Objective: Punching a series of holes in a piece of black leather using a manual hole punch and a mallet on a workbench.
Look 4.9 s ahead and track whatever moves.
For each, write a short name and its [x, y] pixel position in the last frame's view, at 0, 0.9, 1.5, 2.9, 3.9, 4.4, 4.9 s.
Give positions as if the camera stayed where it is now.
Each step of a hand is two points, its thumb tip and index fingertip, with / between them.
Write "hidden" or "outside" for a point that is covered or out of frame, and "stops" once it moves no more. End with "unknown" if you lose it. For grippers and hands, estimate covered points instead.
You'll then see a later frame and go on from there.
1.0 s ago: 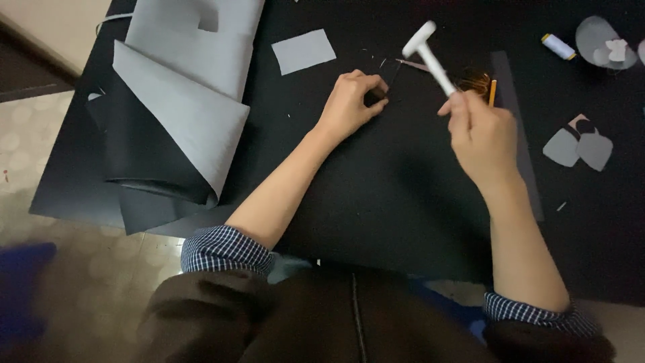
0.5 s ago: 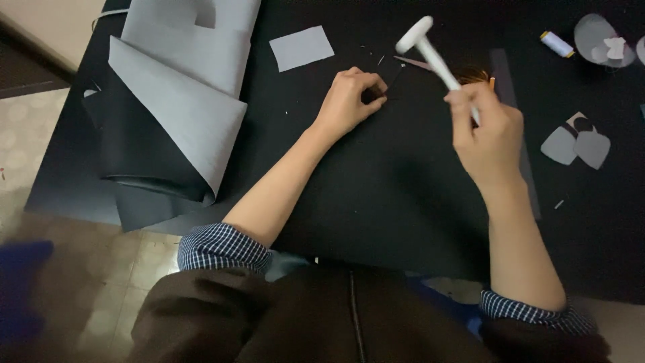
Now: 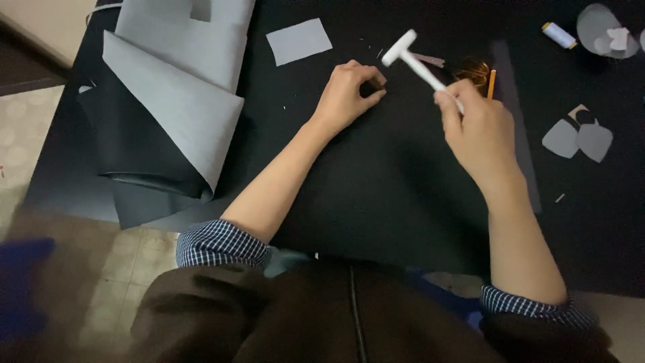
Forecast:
white mallet: [421, 70] [440, 48] [434, 49] [424, 110] [419, 107] [460, 81] [460, 80]
thin metal hole punch: [392, 70] [391, 71] [390, 71] hidden hidden [427, 107] [428, 108]
left hand: [384, 93]/[385, 85] [383, 94]/[383, 84] [383, 92]/[383, 85] [394, 117]/[404, 107] [393, 123]/[402, 113] [396, 123]/[406, 109] [396, 123]/[405, 108]
right hand: [438, 99]/[439, 101] [454, 90]/[452, 88] [449, 87]/[446, 91] [414, 114]/[407, 106] [421, 114]/[425, 119] [439, 85]/[422, 106] [440, 83]/[425, 105]

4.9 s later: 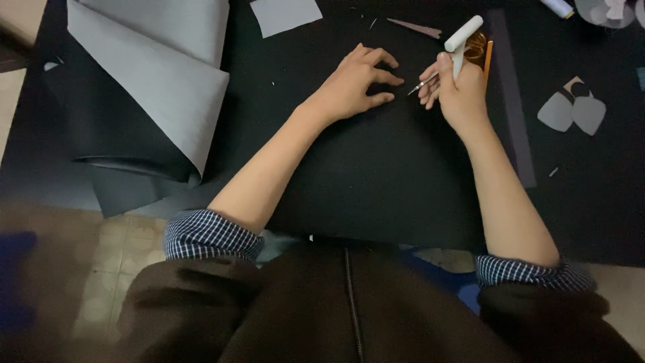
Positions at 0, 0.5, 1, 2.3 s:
white mallet: [460, 50] [458, 50] [422, 76] [468, 29]
thin metal hole punch: [425, 82] [425, 81] [421, 75] [385, 31]
left hand: [391, 99]/[401, 83] [391, 98]/[402, 81] [391, 96]/[398, 87] [383, 66]/[383, 49]
right hand: [438, 54]/[422, 78] [438, 54]/[423, 77] [424, 79]/[416, 81] [469, 64]/[454, 59]

